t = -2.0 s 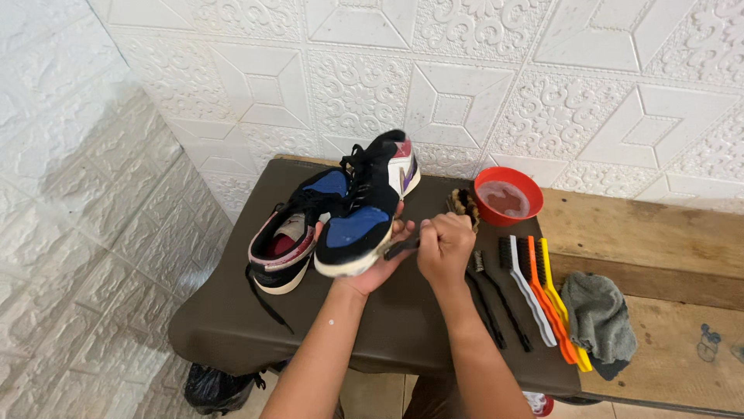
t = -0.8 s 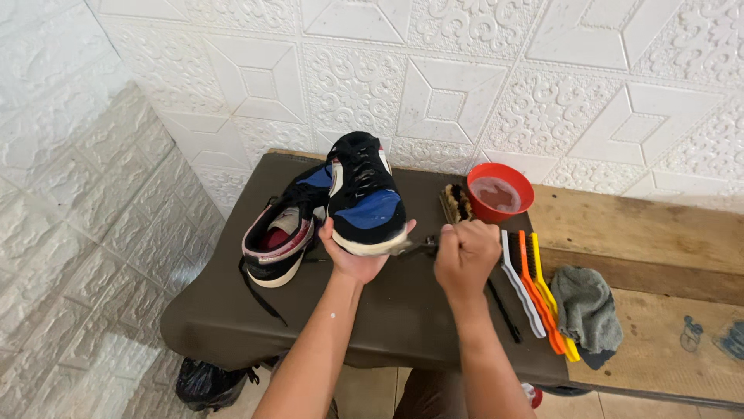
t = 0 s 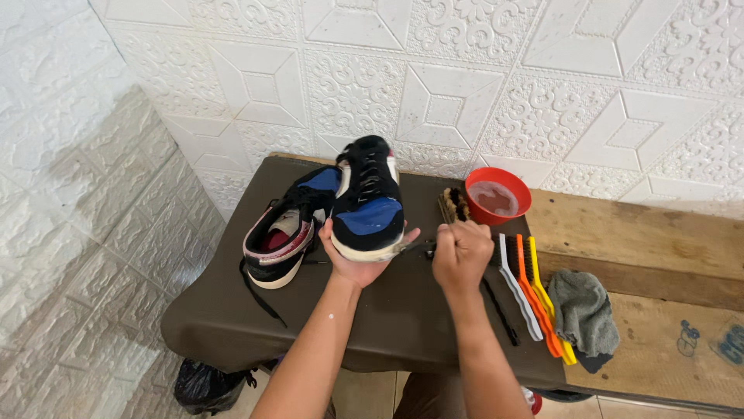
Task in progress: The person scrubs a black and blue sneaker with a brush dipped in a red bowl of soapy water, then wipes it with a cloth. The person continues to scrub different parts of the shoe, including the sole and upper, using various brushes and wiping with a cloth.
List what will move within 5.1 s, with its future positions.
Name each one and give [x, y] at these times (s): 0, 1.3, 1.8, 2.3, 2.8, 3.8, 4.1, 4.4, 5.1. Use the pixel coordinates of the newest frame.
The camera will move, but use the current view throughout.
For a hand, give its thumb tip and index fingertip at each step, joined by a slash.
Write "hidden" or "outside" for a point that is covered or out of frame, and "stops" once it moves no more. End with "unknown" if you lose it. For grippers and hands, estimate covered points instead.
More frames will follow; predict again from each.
black and blue sneaker: [367, 200] [366, 199] [377, 200] [378, 202] [377, 202] [385, 207] [385, 208] [371, 205] [370, 204]
small black brush with pale bristles: [428, 244] [434, 246] [504, 248] [452, 277] [455, 268] [439, 245] stops
gray cloth: [582, 312] [582, 312] [582, 312] [582, 312] [582, 312] [575, 291] [598, 298] [488, 252] [413, 235]
left hand: [328, 217]/[375, 198] [333, 221]/[363, 195] [346, 220]/[378, 198] [348, 219]/[379, 200] [346, 218]/[378, 199] [360, 224]/[387, 205] [358, 222]/[382, 202] [337, 218]/[377, 202] [338, 219]/[373, 205]
right hand: [447, 226]/[447, 258] [466, 226]/[460, 267] [489, 278]/[483, 266] [445, 297]/[448, 283] [447, 287]/[447, 274] [566, 304]/[590, 286] [605, 305]/[625, 284] [490, 263]/[528, 229] [426, 230]/[423, 212]

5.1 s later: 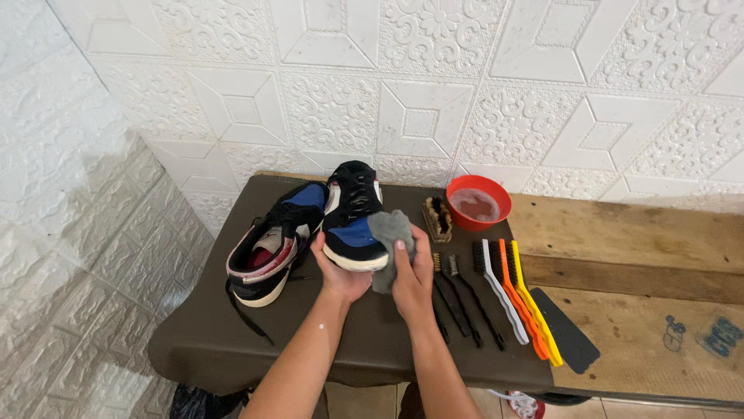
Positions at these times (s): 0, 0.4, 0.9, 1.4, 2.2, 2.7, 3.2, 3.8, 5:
black and blue sneaker: [353, 216] [370, 214] [348, 205] [348, 208] [340, 210] [337, 211] [348, 214] [353, 212] [318, 212]
gray cloth: [392, 244] [418, 262] [412, 263] [420, 297] [411, 308] [403, 314] [398, 314] [422, 305] [540, 307]
left hand: [321, 233]/[357, 217] [351, 238]/[387, 222] [371, 243]/[360, 209] [357, 245]/[353, 212] [302, 227]/[351, 208] [292, 230]/[373, 210] [301, 226]/[385, 221] [325, 252]/[361, 216] [380, 252]/[349, 218]
right hand: [406, 240]/[404, 222] [426, 270]/[434, 252] [412, 277]/[424, 259] [437, 296]/[442, 266] [431, 297]/[423, 278] [421, 300]/[413, 277] [410, 301]/[406, 279] [448, 300]/[444, 273] [561, 294]/[569, 283]

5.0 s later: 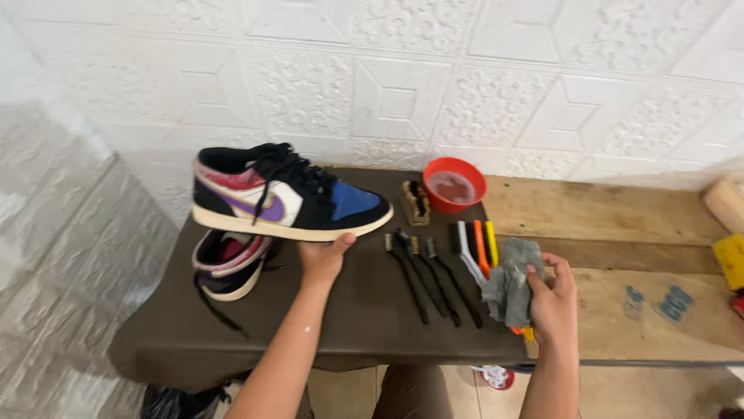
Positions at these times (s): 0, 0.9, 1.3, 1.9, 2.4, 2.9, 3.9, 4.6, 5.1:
black and blue sneaker: [288, 198] [299, 199] [307, 195] [345, 191] [351, 192] [336, 195] [328, 195] stops
small black brush with black bristles: [423, 274] [423, 274] [423, 274] [423, 274] [423, 274] [423, 274] [461, 225] [480, 196] [504, 171]
gray cloth: [511, 283] [536, 283] stops
left hand: [355, 237]/[321, 203] [349, 243]/[316, 204] [328, 232]/[319, 195] [315, 217]/[287, 191] [315, 225]/[308, 201] [338, 213]/[316, 199] [330, 216]/[313, 198] [335, 212]/[307, 196] [333, 211]/[308, 194]
right hand: [531, 269]/[538, 258] [405, 251]/[422, 206] [388, 224]/[398, 196] [452, 196]/[439, 182] [459, 195]/[445, 184] [437, 243]/[442, 244] [450, 253]/[453, 256] [470, 207]/[465, 202] [493, 191]/[491, 186]

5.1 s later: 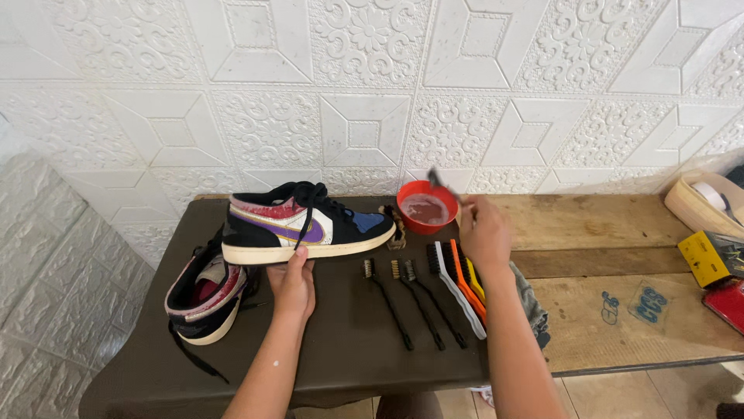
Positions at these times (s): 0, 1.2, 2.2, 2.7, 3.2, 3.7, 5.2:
small black brush with black bristles: [456, 198] [408, 260] [373, 288] [375, 293] [380, 292] [376, 295] [349, 280]
left hand: [309, 242]/[284, 227] [261, 214]/[297, 209] [269, 234]/[291, 218] [274, 230]/[283, 220] [273, 233]/[281, 221] [272, 236]/[285, 224] [278, 244]/[274, 222]
right hand: [464, 211]/[463, 207] [416, 266]/[410, 263] [378, 287]/[398, 310] [380, 294]/[398, 313] [385, 296]/[401, 314] [381, 302]/[402, 325] [352, 284]/[373, 308]

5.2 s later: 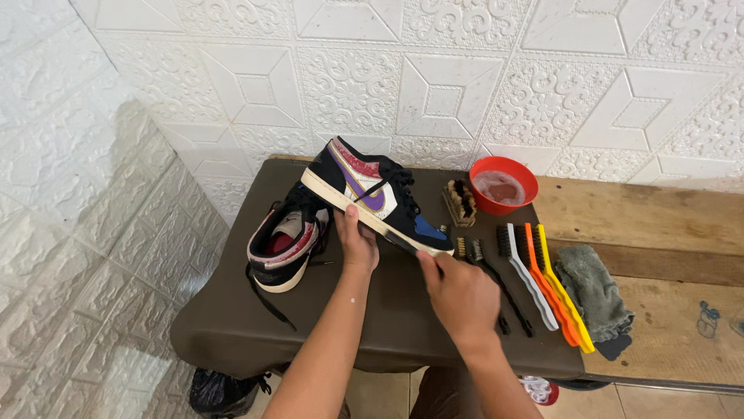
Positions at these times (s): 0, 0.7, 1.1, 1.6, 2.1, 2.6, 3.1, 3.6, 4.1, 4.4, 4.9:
small black brush with black bristles: [420, 253] [434, 263] [419, 245] [422, 253] [419, 252] [416, 249] [402, 239] [440, 194] [442, 150] [438, 151] [445, 185]
right hand: [422, 256]/[441, 283] [438, 267]/[456, 289] [424, 249]/[439, 269] [428, 258]/[442, 274] [423, 256]/[442, 282] [417, 253]/[433, 271] [408, 242]/[423, 261] [437, 204]/[438, 205] [430, 170]/[430, 154] [421, 169]/[414, 157] [446, 195]/[445, 195]

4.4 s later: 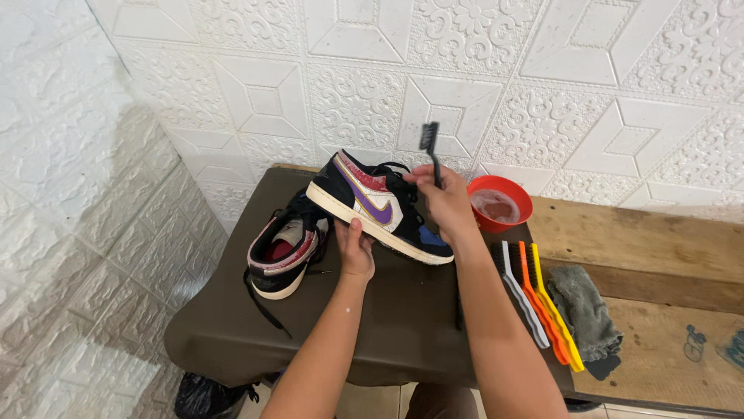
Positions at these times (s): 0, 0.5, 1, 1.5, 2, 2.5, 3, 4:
small black brush with black bristles: [437, 165] [443, 199] [436, 256] [426, 252] [423, 248] [502, 239] [532, 200] [521, 217]
right hand: [420, 182]/[414, 170] [444, 208]/[442, 208] [445, 245]/[458, 280] [433, 243]/[445, 272] [425, 245]/[444, 268] [513, 255]/[519, 243] [545, 210]/[541, 201] [532, 222]/[525, 218]

